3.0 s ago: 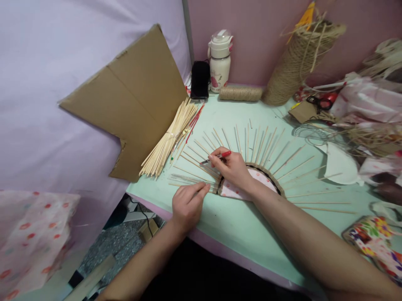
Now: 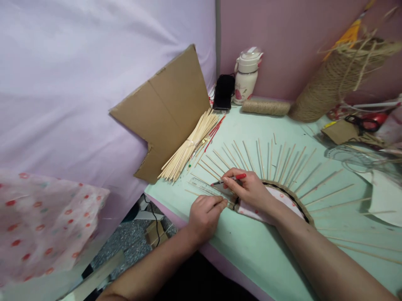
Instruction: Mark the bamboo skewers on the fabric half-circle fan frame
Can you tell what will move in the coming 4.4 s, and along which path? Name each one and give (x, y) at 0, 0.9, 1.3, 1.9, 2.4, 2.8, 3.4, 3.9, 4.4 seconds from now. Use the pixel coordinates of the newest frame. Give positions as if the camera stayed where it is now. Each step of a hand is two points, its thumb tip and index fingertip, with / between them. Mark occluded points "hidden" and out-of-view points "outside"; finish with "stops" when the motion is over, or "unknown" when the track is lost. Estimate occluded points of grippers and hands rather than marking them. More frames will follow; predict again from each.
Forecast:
red marker pen: (229, 180) (228, 180) (229, 180) (229, 179) (229, 179) (229, 180) (228, 179) (230, 178) (244, 177)
clear plastic ruler: (209, 190) (208, 189) (208, 189) (208, 188) (209, 189) (209, 189) (209, 188) (208, 190) (209, 200)
left hand: (224, 206)/(228, 202) (223, 205)/(228, 203) (223, 205)/(228, 202) (223, 205)/(228, 203) (223, 205)/(228, 202) (224, 205)/(228, 203) (223, 204)/(228, 203) (221, 206)/(227, 203) (219, 215)/(226, 211)
right hand: (223, 179)/(222, 184) (223, 179)/(223, 184) (223, 178)/(223, 184) (224, 178)/(224, 185) (223, 178)/(223, 185) (223, 178)/(223, 185) (224, 178)/(224, 184) (225, 177)/(224, 183) (239, 176)/(236, 180)

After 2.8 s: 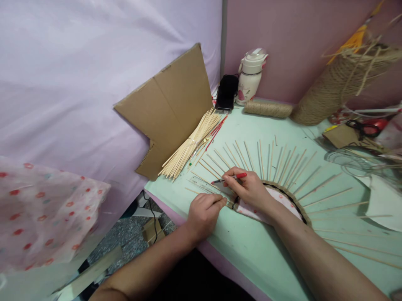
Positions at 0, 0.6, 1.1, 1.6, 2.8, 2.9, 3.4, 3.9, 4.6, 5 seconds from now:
red marker pen: (229, 179) (229, 179) (230, 178) (246, 176) (248, 198) (246, 197) (235, 184) (230, 186) stops
clear plastic ruler: (209, 187) (209, 187) (208, 189) (209, 198) (208, 196) stops
left hand: (223, 203)/(228, 202) (222, 203)/(228, 202) (221, 204)/(227, 202) (218, 213)/(226, 209) (223, 213)/(228, 207) stops
right hand: (224, 177)/(224, 184) (224, 177)/(224, 183) (226, 176)/(225, 182) (240, 175)/(237, 180) (243, 194)/(240, 198) (242, 193)/(240, 198) (231, 181)/(229, 187) (225, 185)/(224, 190) stops

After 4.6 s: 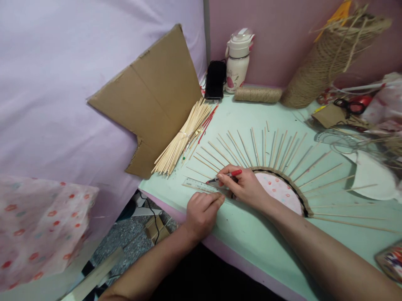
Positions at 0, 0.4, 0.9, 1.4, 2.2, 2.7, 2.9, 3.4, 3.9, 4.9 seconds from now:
red marker pen: (224, 176) (224, 177) (225, 177) (228, 174) (258, 189) (253, 190) (252, 191) (227, 179) (222, 181) (222, 182)
clear plastic ruler: (204, 186) (204, 187) (204, 187) (204, 188) (208, 198) (207, 196) stops
left hand: (221, 203)/(225, 198) (221, 202)/(225, 198) (220, 202)/(225, 199) (220, 206)/(226, 201) (218, 209)/(226, 203) (221, 209)/(226, 204) stops
right hand: (219, 175)/(220, 182) (219, 175)/(220, 182) (218, 176)/(219, 182) (223, 172)/(221, 178) (253, 184)/(249, 189) (249, 186)/(245, 190) (246, 188)/(243, 190) (222, 177)/(222, 184) (217, 178)/(221, 189) (217, 178)/(220, 189)

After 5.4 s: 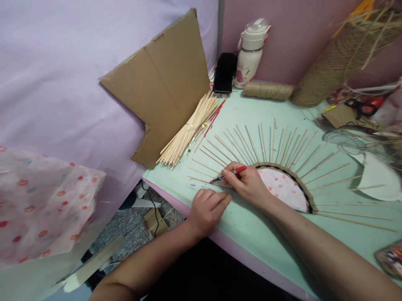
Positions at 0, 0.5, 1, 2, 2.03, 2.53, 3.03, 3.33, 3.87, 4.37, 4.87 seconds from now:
red marker pen: (228, 175) (228, 174) (228, 174) (277, 215) (279, 213) (335, 189) (326, 187) (334, 182) (335, 175) outside (332, 169)
clear plastic ruler: (210, 189) (209, 189) (208, 188) (240, 193) (241, 193) (254, 118) (283, 105) stops
half-circle fan frame with skewers: (276, 186) (276, 186) (276, 186) (276, 186) (276, 186) (276, 186) (276, 186) (276, 186) (275, 181) (268, 174) (269, 174)
left hand: (226, 202)/(232, 198) (226, 202)/(231, 198) (227, 202)/(232, 197) (244, 221)/(263, 216) (245, 215)/(254, 203) (284, 129)/(270, 133) (296, 97)/(295, 94) (296, 115)/(291, 111) (262, 209)/(254, 197) (261, 192)/(250, 183) (254, 196)/(254, 185)
right hand: (223, 171)/(226, 181) (223, 171)/(226, 180) (224, 170)/(225, 179) (255, 217)/(253, 200) (257, 214)/(255, 197) (300, 189)/(297, 179) (309, 188)/(303, 184) (313, 184)/(314, 174) (310, 177)/(305, 168) outside (306, 190)/(306, 177)

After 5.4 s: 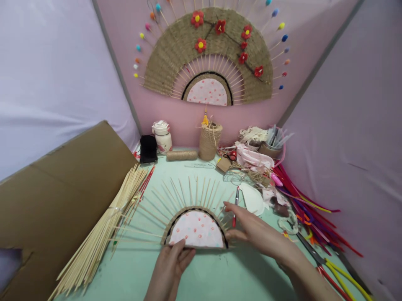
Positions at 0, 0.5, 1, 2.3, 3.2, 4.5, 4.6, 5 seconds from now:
red marker pen: (236, 207) (270, 186) (268, 155) (242, 75) (266, 44) hidden hidden (207, 97)
half-circle fan frame with skewers: (197, 228) (196, 237) stops
tangle of loose jute twine: (254, 178) (254, 178) (253, 172) (219, 118) (236, 81) (247, 66) (238, 81) (197, 125)
left hand: (185, 237)/(185, 237) (222, 251)/(222, 254) (240, 178)/(238, 172) (201, 132)/(208, 138) (266, 196)/(262, 184) (160, 138)/(164, 146) (142, 134)/(146, 138) (142, 150)/(138, 144)
right hand: (229, 231)/(224, 208) (261, 202)/(261, 188) (263, 162)/(261, 157) (228, 96)/(231, 85) (246, 64)/(253, 54) unknown

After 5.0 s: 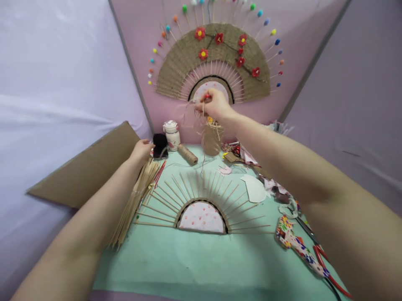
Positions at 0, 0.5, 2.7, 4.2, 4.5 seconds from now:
red marker pen: (208, 97) (195, 120) (225, 169) stops
tangle of loose jute twine: (201, 121) (187, 145) (207, 170) (197, 131) (193, 119)
left hand: (156, 144)/(153, 139) (177, 142)/(179, 142) (149, 111)/(151, 113) (196, 136)/(195, 132) (163, 129)/(159, 130)
right hand: (195, 108)/(203, 100) (187, 129)/(191, 124) (222, 137)/(223, 139) (206, 99)/(209, 101) (233, 100)/(232, 100)

